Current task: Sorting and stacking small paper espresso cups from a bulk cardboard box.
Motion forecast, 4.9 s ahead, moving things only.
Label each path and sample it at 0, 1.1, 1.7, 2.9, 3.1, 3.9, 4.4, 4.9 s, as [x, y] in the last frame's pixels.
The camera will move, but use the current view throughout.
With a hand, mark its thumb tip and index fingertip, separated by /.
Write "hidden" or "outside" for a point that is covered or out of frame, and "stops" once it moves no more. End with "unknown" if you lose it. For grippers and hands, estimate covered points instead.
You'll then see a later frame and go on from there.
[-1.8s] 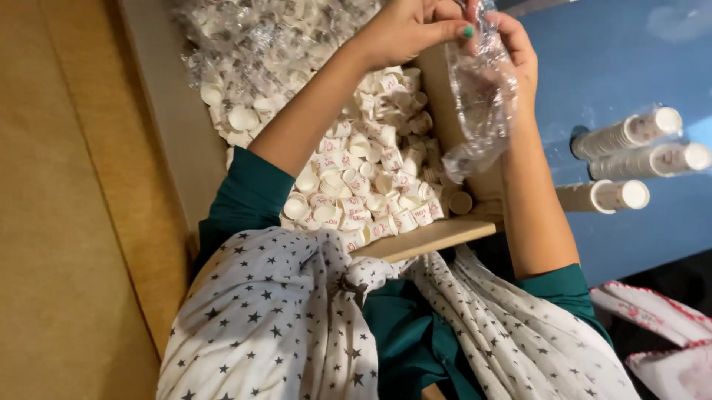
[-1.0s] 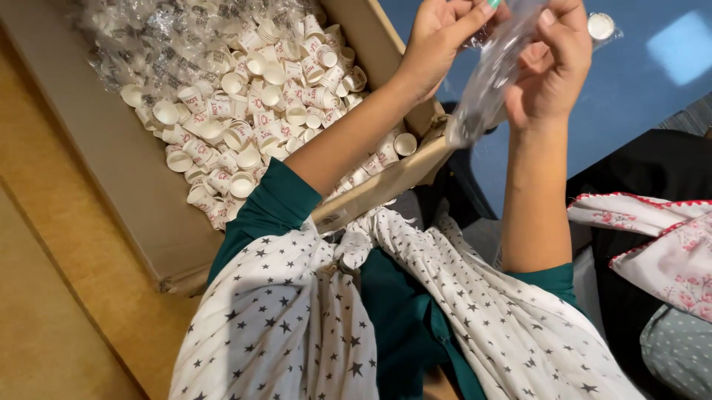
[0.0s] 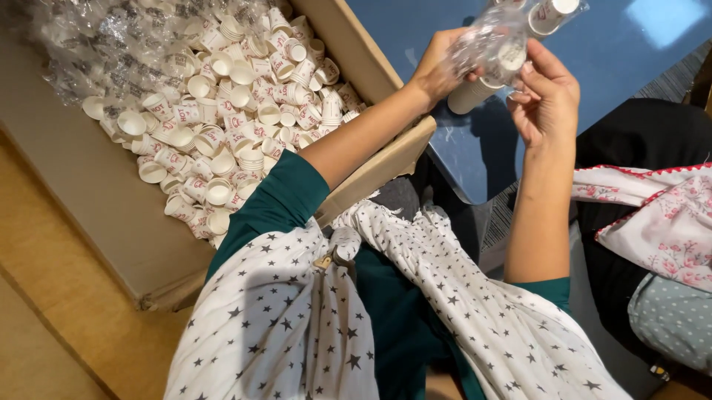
clear plastic sleeve: [489, 47] [500, 65] [481, 46] [475, 101] [475, 107] [505, 91] [512, 65] [529, 48]
tall stack of paper cups: [487, 80] [500, 66] [480, 45] [478, 110] [477, 115] [508, 99] [516, 72] [450, 147]
left hand: [484, 60]/[502, 33] [465, 89]/[472, 79] [470, 97]/[477, 80] [489, 46]/[501, 39] [491, 41]/[505, 32] [462, 38]/[472, 60] [443, 20]/[443, 20] unknown
right hand: [525, 65]/[528, 42] [494, 93]/[487, 82] [517, 79]/[506, 61] [576, 60]/[582, 53] [515, 63]/[518, 63] [460, 89]/[504, 63] [469, 90]/[518, 73] [472, 51]/[498, 51]

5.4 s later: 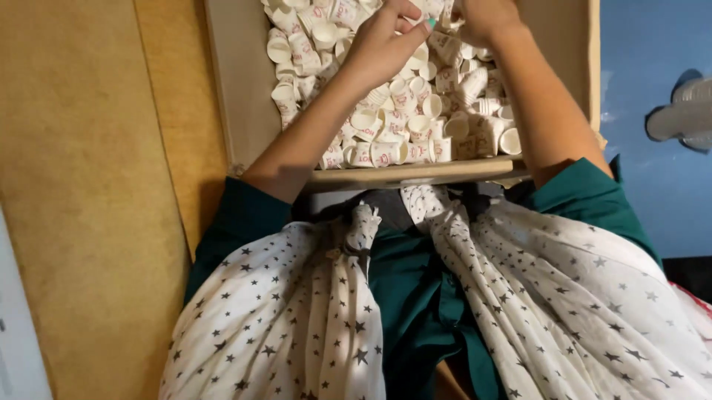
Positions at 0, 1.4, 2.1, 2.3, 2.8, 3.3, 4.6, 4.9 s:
stack of nested paper cups: hidden [412, 12] [414, 13] [405, 29] [413, 19] [414, 20] [433, 6] [419, 2]
small white paper cup: hidden hidden hidden hidden [449, 2] outside hidden hidden
left hand: [424, 18]/[410, 16] outside/[408, 2] [398, 5]/[384, 17] [412, 16]/[395, 18] [399, 9]/[403, 3] outside outside outside

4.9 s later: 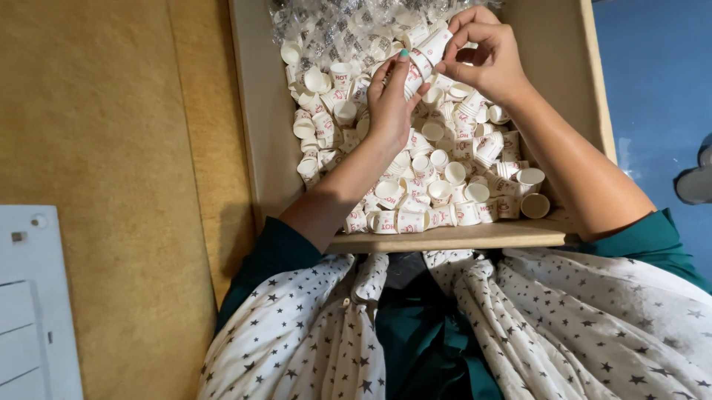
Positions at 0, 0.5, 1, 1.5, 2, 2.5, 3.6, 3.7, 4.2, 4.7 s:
stack of nested paper cups: [416, 73] [427, 63] [432, 69] [438, 70] [428, 69] [419, 66] [431, 76] [432, 72] [432, 68] [434, 86]
small white paper cup: hidden hidden hidden hidden [459, 22] [436, 31] hidden hidden hidden hidden
left hand: [402, 59]/[406, 58] [413, 45]/[421, 55] [419, 53]/[429, 60] [426, 54]/[435, 61] [410, 52]/[423, 55] [398, 45]/[416, 48] [414, 49]/[432, 65] [415, 51]/[436, 69] [417, 48]/[436, 68] [425, 62]/[443, 86]
right hand: [441, 67]/[451, 59] [454, 72]/[450, 56] [441, 97]/[439, 88] [440, 105]/[437, 97] [460, 36]/[458, 22] [440, 43]/[431, 33] [459, 31]/[460, 29] [447, 45]/[443, 27] [436, 145]/[433, 124] [466, 30]/[454, 41]

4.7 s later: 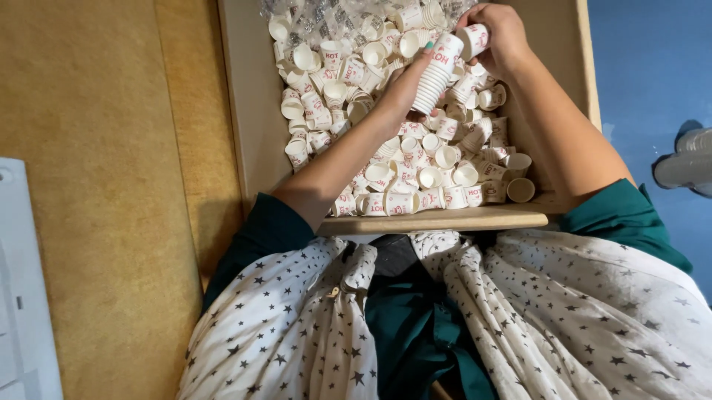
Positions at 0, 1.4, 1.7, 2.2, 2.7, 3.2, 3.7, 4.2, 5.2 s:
small white paper cup: [473, 40] [451, 42] hidden hidden hidden hidden hidden hidden hidden
small white paper cup: hidden hidden hidden [474, 27] [457, 10] hidden hidden hidden hidden
left hand: [429, 48]/[446, 73] [436, 53]/[444, 70] [429, 47]/[430, 48] [432, 48]/[440, 56] [437, 53]/[443, 60] [434, 52]/[437, 45] [441, 66]/[445, 61] [448, 64]/[434, 59] [446, 63]/[446, 62]
right hand: [470, 17]/[457, 28] [452, 47]/[447, 22] [447, 36]/[450, 5] [462, 71]/[461, 53] [470, 26]/[477, 15] [460, 70]/[459, 55] [479, 27]/[481, 18] [487, 7]/[471, 13] [473, 53]/[480, 20]

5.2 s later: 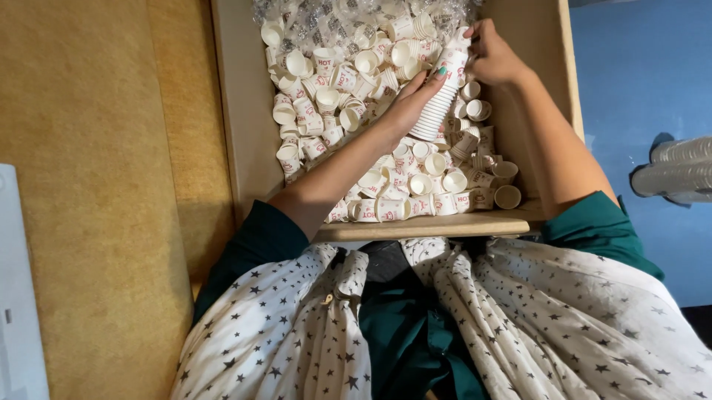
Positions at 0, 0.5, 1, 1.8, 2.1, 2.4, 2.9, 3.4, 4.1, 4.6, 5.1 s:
stack of nested paper cups: [441, 92] [440, 94] [441, 90] [438, 89] [440, 88] [441, 89] [432, 87] stops
left hand: [440, 75]/[440, 74] [441, 76]/[431, 70] [442, 75]/[433, 67] [439, 73]/[442, 69] [441, 72]/[440, 66] [442, 75]/[445, 71] [434, 73]/[432, 69] [432, 68]/[427, 44] [434, 73]/[428, 51] [430, 71]/[427, 48] [435, 80]/[429, 57]
right hand: [464, 65]/[472, 34] [460, 48]/[437, 52] [471, 85]/[468, 68] [453, 91]/[453, 80] [438, 113]/[433, 95] [438, 106]/[436, 92] [456, 34]/[446, 19] [436, 120]/[433, 105] [446, 146]/[441, 129] [458, 53]/[449, 47] [482, 25]/[463, 26]

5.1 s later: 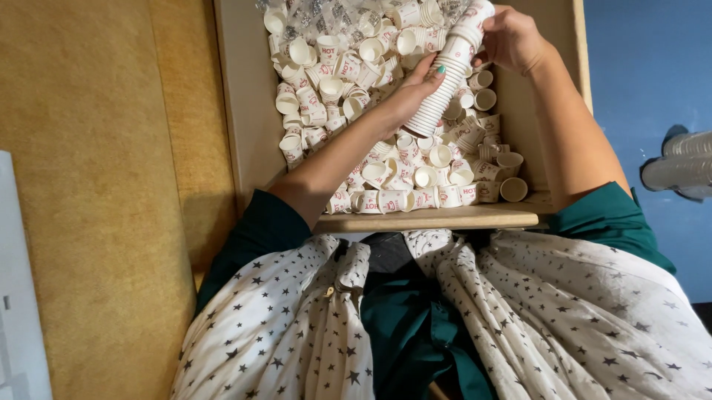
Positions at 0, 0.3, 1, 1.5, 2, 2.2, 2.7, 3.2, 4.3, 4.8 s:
stack of nested paper cups: [443, 78] [446, 75] [465, 58] [668, 143] [614, 158] [605, 150] [605, 150] [605, 150] [605, 150] hidden
clear plastic sleeve: hidden hidden hidden hidden hidden hidden [415, 37] [443, 120] [512, 143] [604, 150]
left hand: [443, 73]/[437, 50] [445, 74]/[432, 41] [461, 65]/[435, 15] [331, 30]/outside [342, 37]/outside [360, 43]/[357, 11] [414, 49]/[405, 15] [449, 90]/[461, 45] [565, 86]/[574, 89] [622, 98]/[630, 104]
right hand: [493, 16]/[473, 17] [474, 44]/[455, 37] [453, 110]/[451, 49] [583, 165]/[627, 139] [554, 176]/[600, 160] [557, 187]/[627, 157] [555, 159]/[589, 155] [466, 123]/[465, 98] [637, 103]/[611, 116] [680, 120]/[659, 123]

